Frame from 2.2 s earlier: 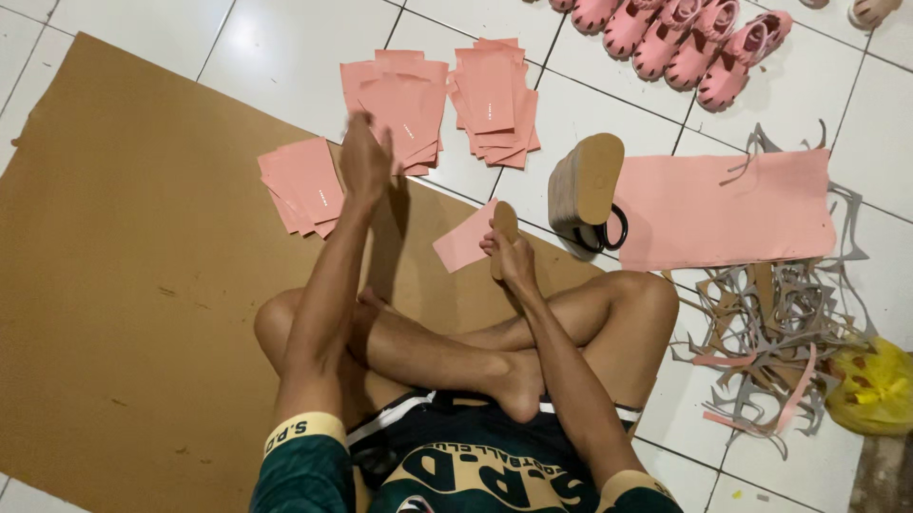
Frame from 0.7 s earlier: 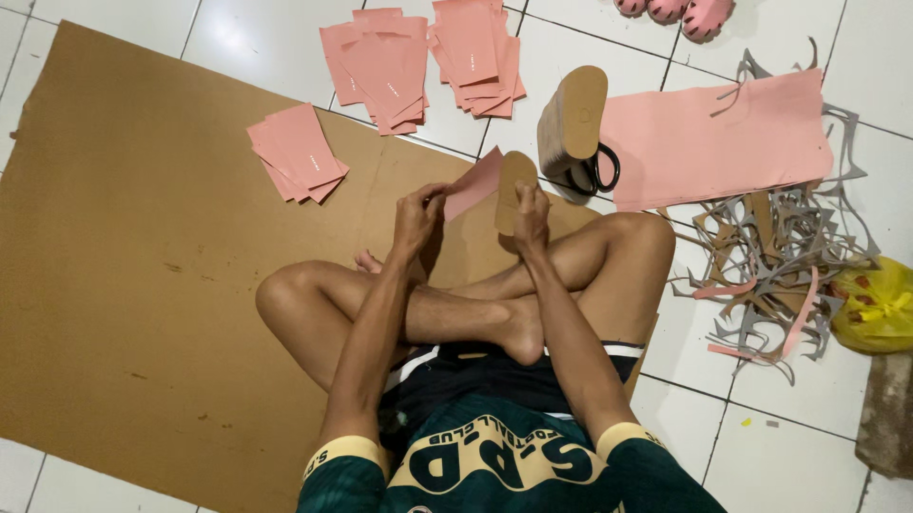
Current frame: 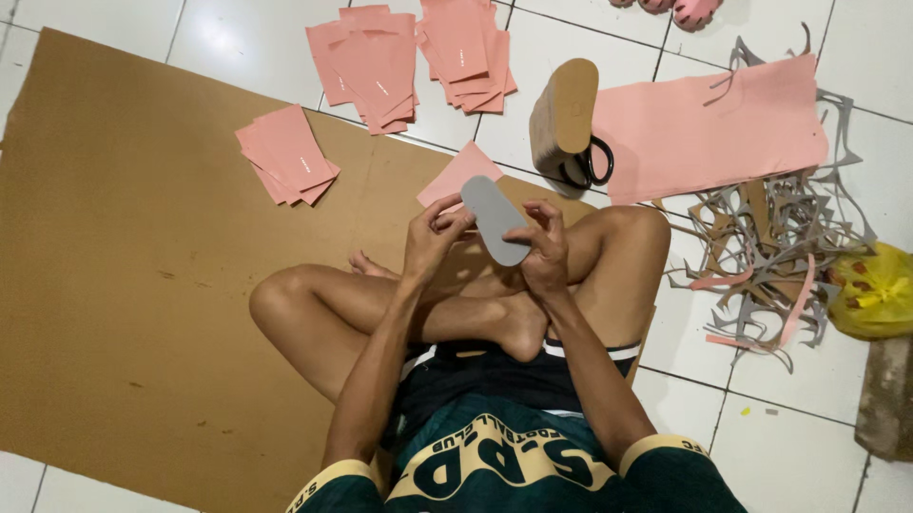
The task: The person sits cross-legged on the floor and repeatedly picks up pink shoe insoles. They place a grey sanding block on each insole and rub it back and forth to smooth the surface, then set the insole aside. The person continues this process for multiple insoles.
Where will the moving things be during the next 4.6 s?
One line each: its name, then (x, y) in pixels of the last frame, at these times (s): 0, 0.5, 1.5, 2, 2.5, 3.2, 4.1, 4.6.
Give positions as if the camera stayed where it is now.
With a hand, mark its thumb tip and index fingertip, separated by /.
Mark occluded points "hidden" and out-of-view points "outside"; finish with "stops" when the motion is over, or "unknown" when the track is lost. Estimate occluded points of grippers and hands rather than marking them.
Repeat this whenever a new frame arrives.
pink sheet: (455, 175) (455, 175) (455, 175) (455, 175) (455, 175) (455, 175) (476, 186) (460, 195)
tan and grey insole: (495, 219) (541, 255) (635, 264) (658, 245) (627, 201) (540, 273) (537, 245) (493, 195)
left hand: (466, 216)/(465, 196) (531, 248)/(525, 228) (622, 242)/(621, 228) (584, 213)/(588, 225) (588, 243)/(590, 240) (535, 268)/(539, 253) (444, 198)/(436, 184) (423, 235)/(427, 213)
right hand: (507, 241)/(510, 232) (555, 270)/(564, 247) (646, 280)/(657, 260) (676, 263)/(683, 246) (628, 257)/(632, 227) (571, 255)/(569, 239) (553, 240)/(549, 233) (505, 191)/(511, 176)

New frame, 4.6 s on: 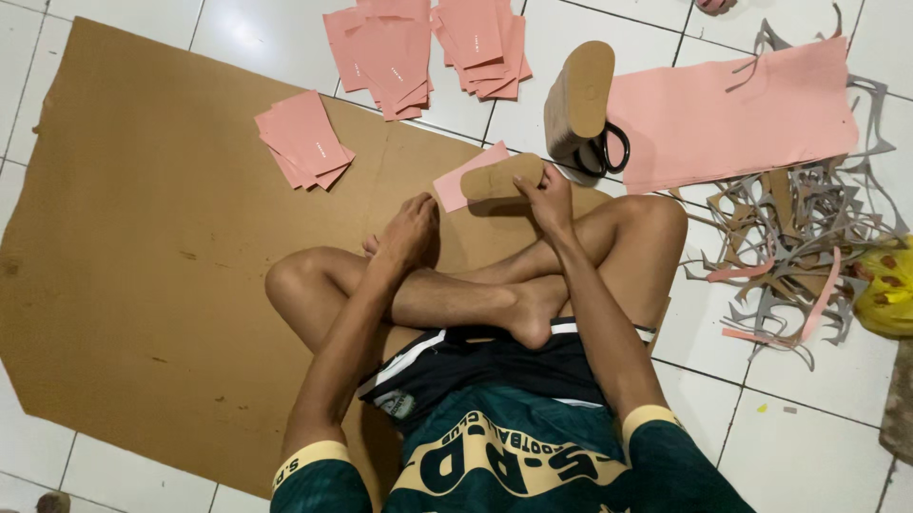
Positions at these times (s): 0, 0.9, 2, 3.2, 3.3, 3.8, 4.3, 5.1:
pink sheet: (459, 181) (459, 181) (459, 181) (459, 181) (459, 181) (459, 181) (473, 171) (479, 169)
tan and grey insole: (502, 178) (480, 175) (477, 176) (478, 177) (476, 177) (476, 176) (477, 177) hidden
left hand: (431, 219)/(436, 196) (437, 224)/(441, 195) (436, 222)/(443, 191) (439, 227)/(442, 198) (439, 226)/(440, 204) (435, 238)/(444, 198) (438, 229)/(445, 197) (457, 204)/(453, 190)
right hand: (514, 175)/(521, 160) (489, 170)/(501, 152) (485, 169)/(499, 151) (487, 171)/(503, 152) (487, 171)/(503, 153) (495, 169)/(507, 149) (499, 166)/(519, 158) (522, 137)/(530, 127)

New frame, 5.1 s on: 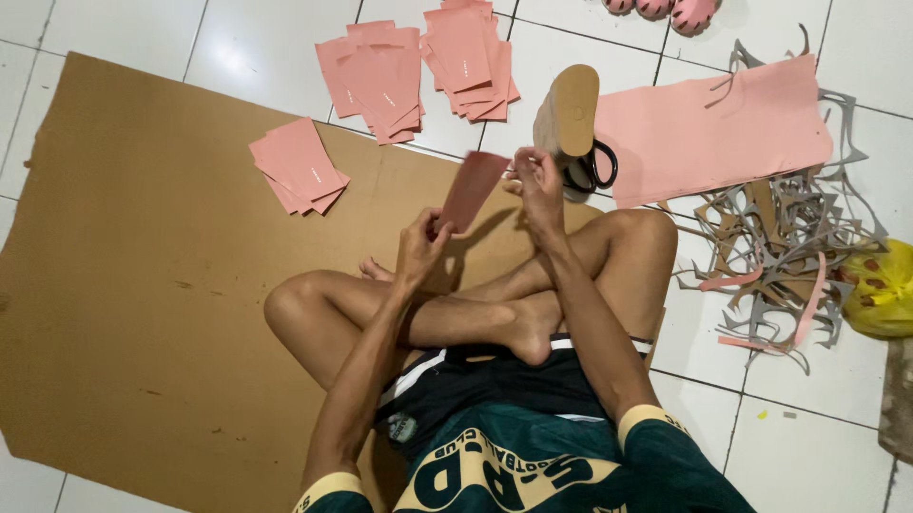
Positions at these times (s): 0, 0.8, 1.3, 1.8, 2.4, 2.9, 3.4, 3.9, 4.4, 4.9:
pink sheet: (472, 191) (481, 101) (466, 77) (461, 190) (467, 185) (475, 214) (453, 190) (449, 189) (446, 192) (444, 170)
tan and grey insole: hidden (485, 104) (465, 85) hidden hidden hidden hidden hidden hidden hidden
left hand: (451, 226)/(447, 212) (452, 179)/(458, 187) (450, 174)/(455, 174) (432, 246)/(403, 226) (468, 268)/(454, 222) (479, 259)/(464, 254) (451, 228)/(434, 197) (453, 230)/(437, 191) (454, 234)/(430, 192) (449, 211)/(440, 200)
right hand: (513, 159)/(520, 149) (500, 101)/(494, 96) (484, 73)/(482, 59) (481, 188)/(503, 174) (431, 237)/(442, 192) (506, 119)/(478, 116) (444, 228)/(457, 184) (433, 219)/(445, 173) (468, 195)/(489, 164) (488, 200)/(489, 194)

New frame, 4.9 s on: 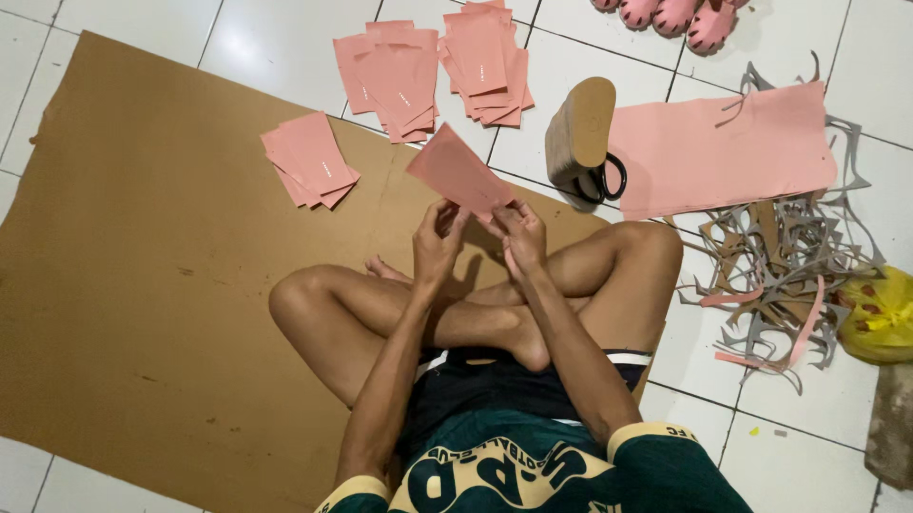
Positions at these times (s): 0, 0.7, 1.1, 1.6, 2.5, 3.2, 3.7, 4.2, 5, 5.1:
pink sheet: (459, 172) (419, 153) (318, 155) stops
pink sheet: (395, 86) (395, 86) (395, 86) (413, 81) (434, 113) (474, 167) (465, 173) (452, 157) (387, 84) (387, 84)
tan and grey insole: (592, 121) (592, 121) (592, 121) (592, 121) (592, 121) (592, 121) (591, 112) (593, 110) (613, 111) (631, 108)
left hand: (461, 213)/(452, 202) (410, 201)/(403, 188) (336, 188)/(310, 174) (433, 116)/(421, 100) (397, 127)/(391, 109) (430, 187)/(438, 192) (432, 197)/(434, 188) (430, 197)/(429, 189) (498, 92)/(488, 66) (502, 88)/(496, 74)
right hand: (499, 204)/(500, 198) (508, 211)/(487, 208) (523, 219)/(515, 211) (471, 181)/(474, 148) (482, 128)/(455, 125) (580, 138)/(597, 128) (580, 130)/(621, 93) (608, 109)/(618, 95) (589, 132)/(638, 98) (604, 134)/(660, 101)

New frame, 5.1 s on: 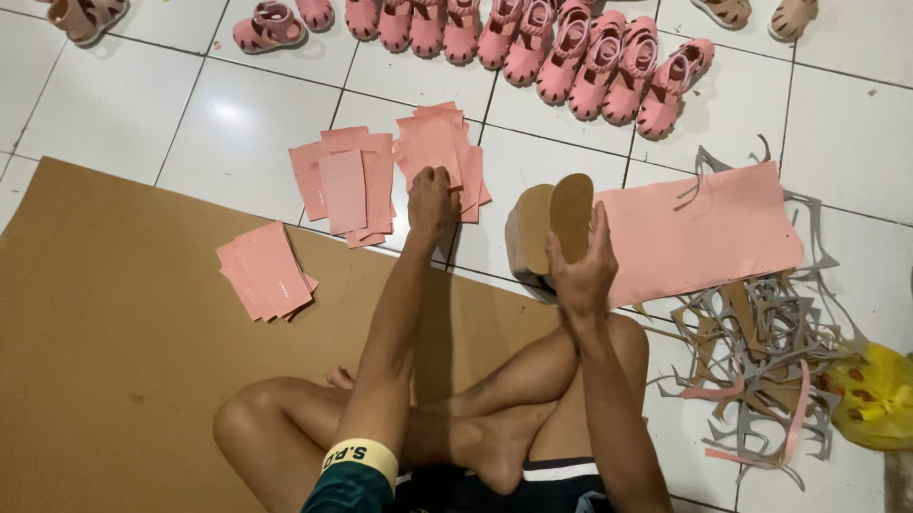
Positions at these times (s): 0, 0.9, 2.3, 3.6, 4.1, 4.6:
pink sheet: (429, 150) (408, 302) (395, 314) stops
tan and grey insole: (571, 215) (484, 312) (431, 288) (438, 292) (426, 297) (425, 297)
left hand: (454, 183)/(447, 170) (372, 299)/(379, 289) (395, 336)/(387, 307) (397, 332)/(398, 306) stops
right hand: (550, 236)/(602, 202) (500, 299)/(507, 286) (449, 272)/(449, 265) (459, 274)/(469, 259) (445, 279)/(456, 266) (445, 280)/(457, 268)

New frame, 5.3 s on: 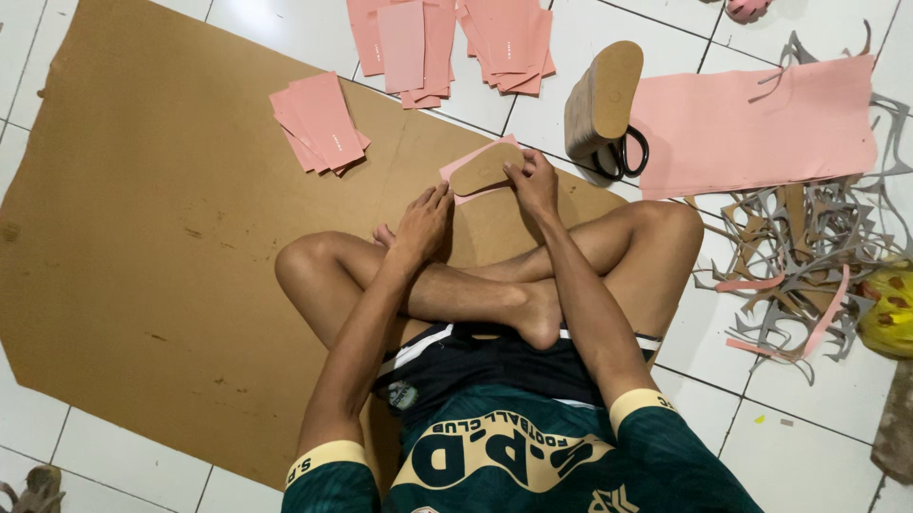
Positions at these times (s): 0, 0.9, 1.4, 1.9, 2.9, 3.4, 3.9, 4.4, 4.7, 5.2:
pink sheet: (476, 167) (476, 167) (482, 168) (483, 169) (522, 111) (520, 121) (535, 104) (553, 99) (548, 106) (535, 122)
tan and grey insole: (486, 168) (485, 170) (484, 170) (484, 171) (502, 101) (522, 27) hidden hidden hidden (529, 7)
left hand: (446, 209)/(452, 182) (448, 214)/(453, 186) (445, 213)/(452, 186) (447, 215)/(453, 186) (474, 179)/(475, 161) (481, 151)/(479, 164) (475, 157)/(477, 165) (482, 156)/(481, 163) (482, 162)/(479, 170) (478, 155)/(482, 158)
right hand: (503, 159)/(514, 150) (503, 164)/(515, 157) (511, 166)/(526, 151) (510, 168)/(529, 151) (531, 72)/(531, 55) (511, 83)/(532, 36) (533, 74)/(532, 44) (542, 70)/(542, 40) (538, 71)/(539, 48) (533, 84)/(549, 14)

